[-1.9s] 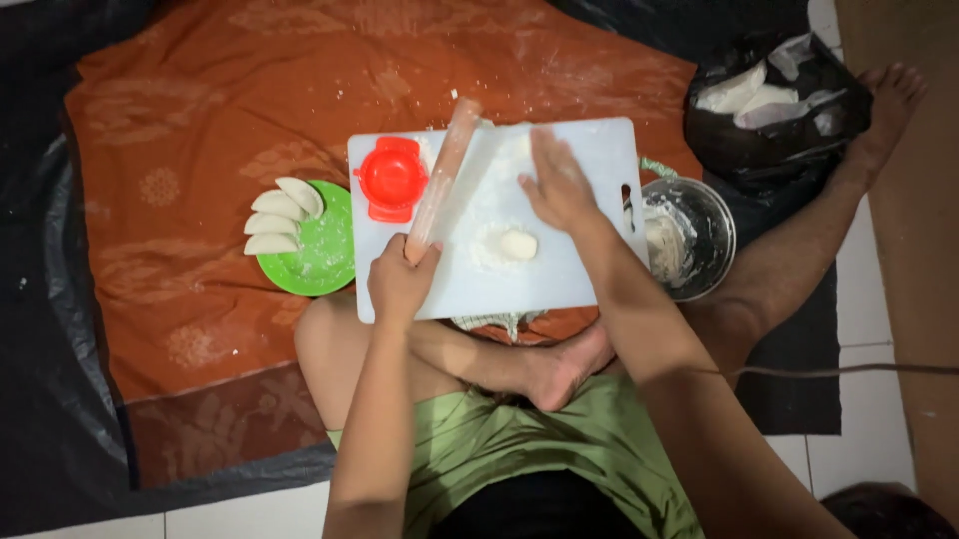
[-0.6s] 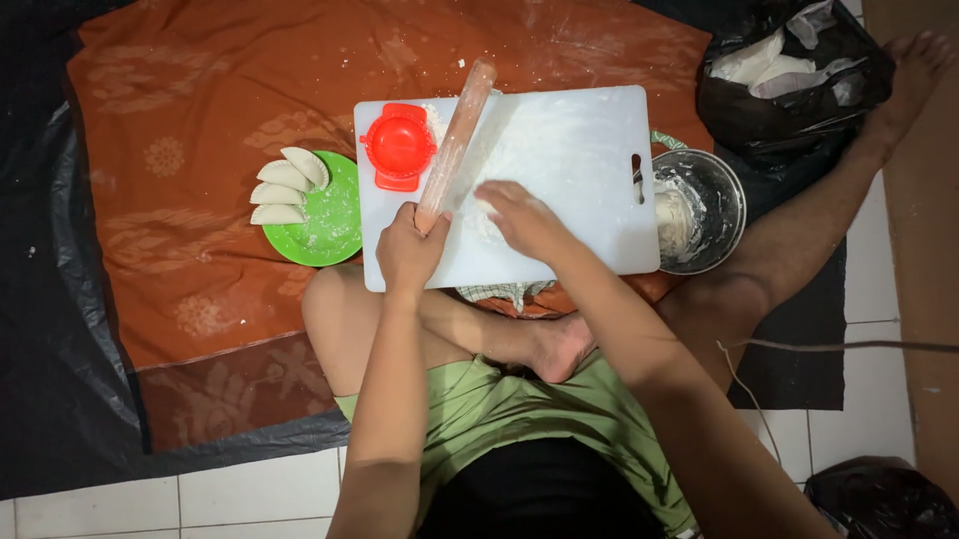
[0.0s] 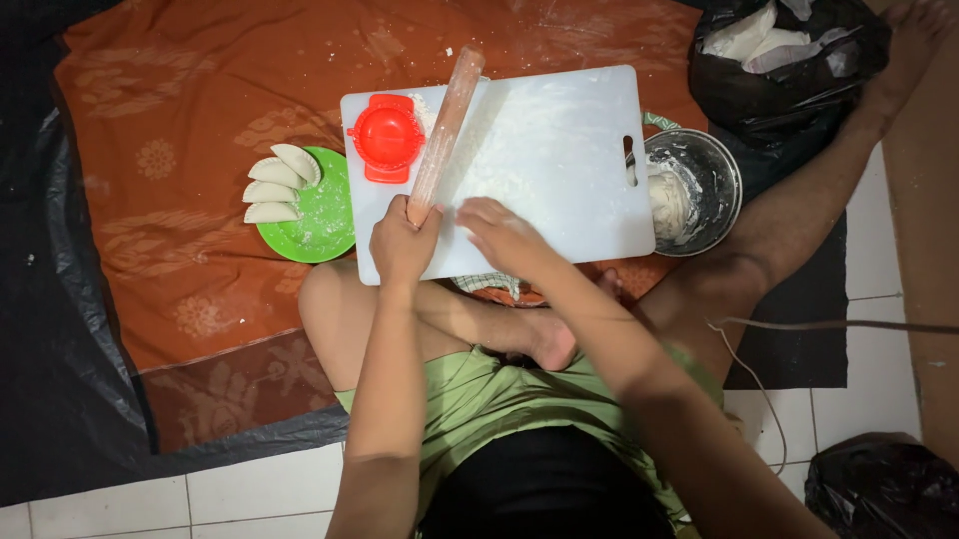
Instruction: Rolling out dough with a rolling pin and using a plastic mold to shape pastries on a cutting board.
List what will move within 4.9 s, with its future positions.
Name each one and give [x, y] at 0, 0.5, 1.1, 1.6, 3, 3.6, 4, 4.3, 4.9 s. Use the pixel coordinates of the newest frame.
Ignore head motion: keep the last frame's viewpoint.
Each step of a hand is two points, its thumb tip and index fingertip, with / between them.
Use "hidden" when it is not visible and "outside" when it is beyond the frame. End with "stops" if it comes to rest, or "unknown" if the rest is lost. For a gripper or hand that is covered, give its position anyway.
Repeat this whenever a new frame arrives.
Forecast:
wooden rolling pin: [445, 138] [446, 137] [434, 135] [425, 130] [434, 136] [445, 144] [446, 146] [452, 149] [513, 165]
left hand: [434, 209]/[420, 218] [438, 209]/[423, 216] [430, 209]/[417, 216] [430, 207]/[415, 212] [437, 213]/[423, 215] [438, 219]/[422, 217] [437, 218]/[423, 217] [437, 222]/[425, 216] [470, 229]/[452, 217]
right hand: [471, 235]/[454, 217] [483, 197]/[476, 183] [491, 202]/[479, 181] [522, 142]/[511, 134] [505, 203]/[500, 165] [484, 244]/[504, 192] [501, 245]/[507, 202] [491, 239]/[508, 193] [576, 204]/[579, 172]

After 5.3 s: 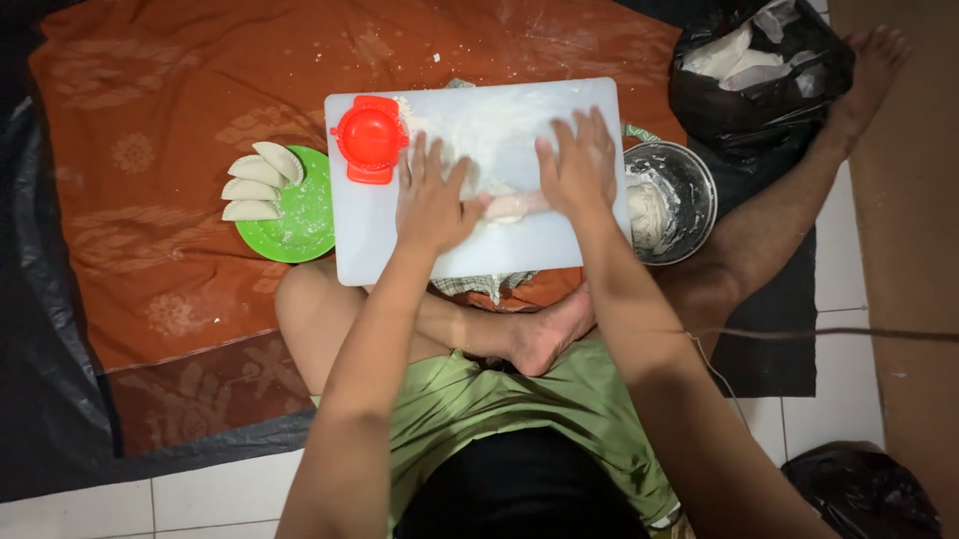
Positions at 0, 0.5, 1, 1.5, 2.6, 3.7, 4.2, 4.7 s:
wooden rolling pin: [506, 204] [505, 220] [504, 206] [514, 167] [564, 159] [498, 196] [506, 235] [511, 229]
piece of white dough: [503, 205] [504, 202] [503, 194] [513, 180] [509, 205] [502, 204] [504, 214] [509, 204]
left hand: [485, 199]/[465, 164] [474, 205]/[454, 173] [464, 194]/[444, 157] [467, 127]/[447, 83] [523, 241]/[514, 212] [479, 148]/[458, 122] [493, 208]/[453, 175] [499, 213]/[462, 185]
right hand: [538, 143]/[555, 125] [541, 181]/[550, 158] [547, 158]/[556, 139] [555, 86]/[566, 73] [590, 202]/[614, 181] [529, 132]/[547, 108] [534, 211]/[548, 173] [524, 253]/[533, 192]

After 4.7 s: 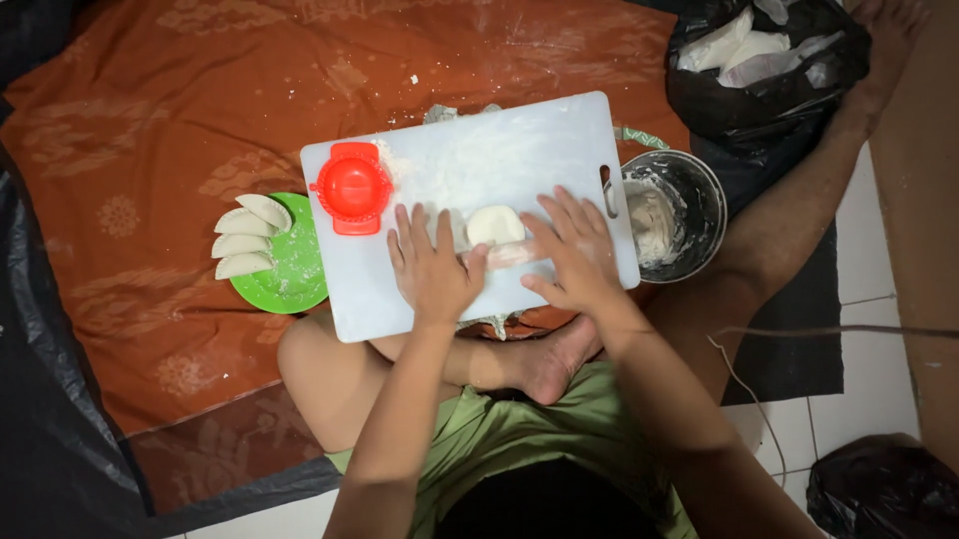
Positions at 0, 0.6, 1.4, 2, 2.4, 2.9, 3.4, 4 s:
wooden rolling pin: [501, 256] [498, 236] [501, 230] [549, 183] [677, 155] [512, 243] [504, 212] [511, 253]
piece of white dough: [496, 231] [494, 226] [495, 213] [499, 211] [505, 197] [504, 236] [500, 231] [499, 242]
left hand: [486, 242]/[447, 214] [481, 221]/[434, 186] [486, 230]/[438, 188] [514, 247]/[509, 212] [494, 217]/[494, 210] [460, 267]/[430, 239] [472, 181]/[439, 145] [477, 247]/[464, 205]
right hand: [515, 279]/[520, 215] [523, 224]/[525, 174] [544, 199]/[550, 172] [584, 220]/[607, 212] [639, 220]/[628, 224] [556, 268]/[561, 248] [537, 140]/[550, 120] [545, 223]/[546, 201]

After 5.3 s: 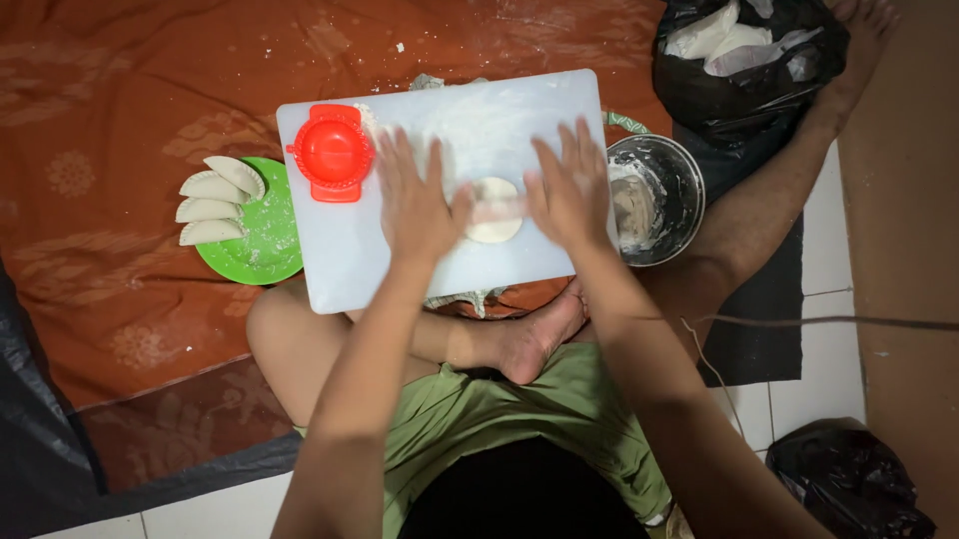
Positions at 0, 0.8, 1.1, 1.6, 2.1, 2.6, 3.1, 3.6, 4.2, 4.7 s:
wooden rolling pin: [496, 210] [505, 229] [504, 229] [586, 153] [537, 229] [500, 199] [504, 201] [509, 233] [522, 223] [585, 149]
piece of white dough: [491, 210] [500, 216] [500, 213] [510, 193] [495, 222] [490, 226] [490, 227] [494, 218] [500, 214] [529, 207]
left hand: [472, 189]/[436, 144] [483, 219]/[461, 172] [480, 264]/[473, 221] [513, 214]/[511, 197] [434, 241]/[410, 222] [467, 148]/[435, 112] [479, 164]/[448, 121] [491, 238]/[457, 192] [478, 237]/[457, 207] [528, 245]/[527, 195]
right hand: [528, 174]/[534, 143] [541, 224]/[546, 197] [548, 239]/[550, 218] [611, 218]/[628, 193] [584, 244]/[588, 224] [531, 158]/[543, 120] [529, 167]/[550, 116] [535, 245]/[546, 195] [562, 233]/[549, 214] [614, 218]/[631, 181]

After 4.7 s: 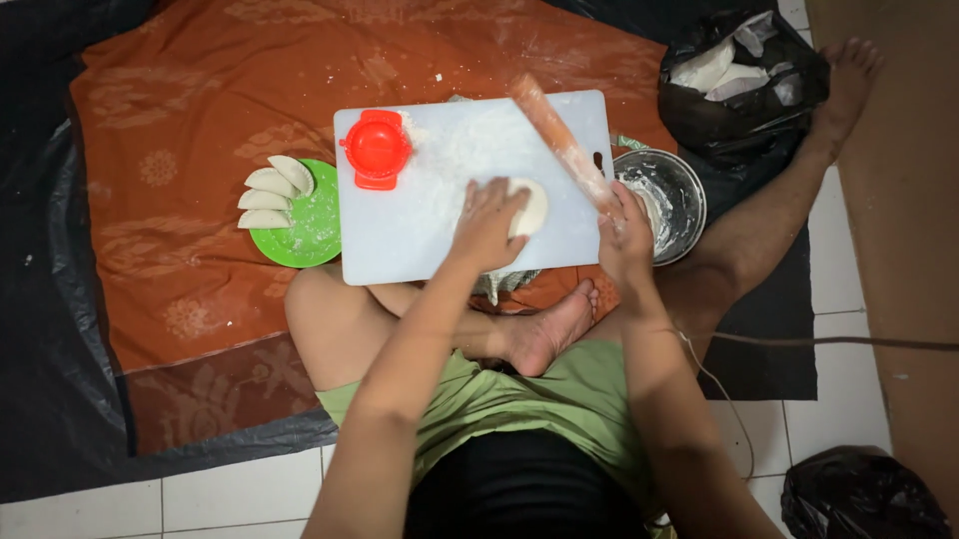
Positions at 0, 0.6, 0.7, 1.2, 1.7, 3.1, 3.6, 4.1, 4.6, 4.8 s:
wooden rolling pin: [572, 156] [508, 229] [504, 212] [508, 225] [510, 228] [501, 184] [491, 224] [493, 182] [490, 227] [498, 200]
piece of white dough: [523, 207] [511, 214] [507, 213] [503, 206] [501, 200] [509, 214] [494, 200] [506, 208] [503, 203] [495, 211]
left hand: [523, 243]/[522, 198] [517, 213]/[490, 174] [509, 179]/[480, 144] [491, 193]/[451, 158] [483, 216]/[454, 180] [465, 139]/[442, 113] [454, 219]/[428, 186] [460, 154]/[428, 125] [457, 242]/[429, 206] [458, 258]/[447, 237]
right hand: [601, 218]/[615, 184] [551, 219]/[548, 183] [541, 183]/[545, 146] [546, 206]/[540, 170] [533, 226]/[535, 186] [531, 113]/[539, 92] [522, 229]/[539, 201] [516, 116]/[530, 110] [527, 241]/[526, 222] [551, 234]/[550, 213]

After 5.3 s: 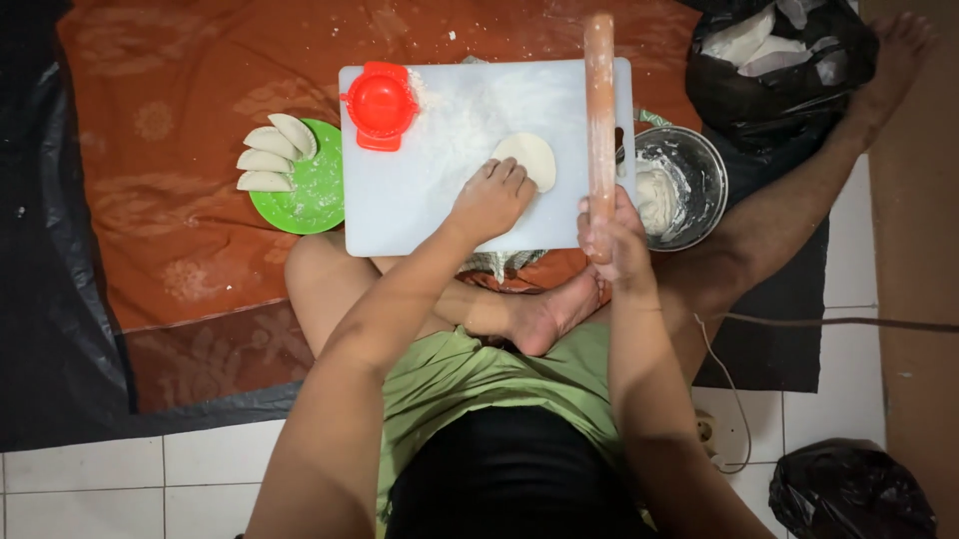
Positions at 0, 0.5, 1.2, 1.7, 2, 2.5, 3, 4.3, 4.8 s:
wooden rolling pin: [601, 138] [643, 128] [512, 183] [509, 210] [505, 195] [509, 173] [504, 215] [607, 125] [614, 124]
piece of white dough: [524, 163] [518, 188] [506, 195] [503, 198] [500, 189] [510, 195] [509, 191] [519, 184] [520, 149]
left hand: [531, 189]/[526, 178] [493, 179]/[476, 158] [488, 133]/[461, 97] [487, 188]/[456, 152] [480, 156]/[449, 125] [485, 110]/[458, 81] [479, 226]/[443, 189] [530, 221]/[516, 186] [512, 168]/[513, 170]
right hand: [602, 217]/[601, 191] [610, 202]/[625, 179] [543, 127]/[551, 99] [538, 185]/[548, 148] [535, 162]/[549, 138] [539, 113]/[551, 90] [524, 197]/[531, 166] [607, 201]/[627, 178] [609, 204]/[632, 183]

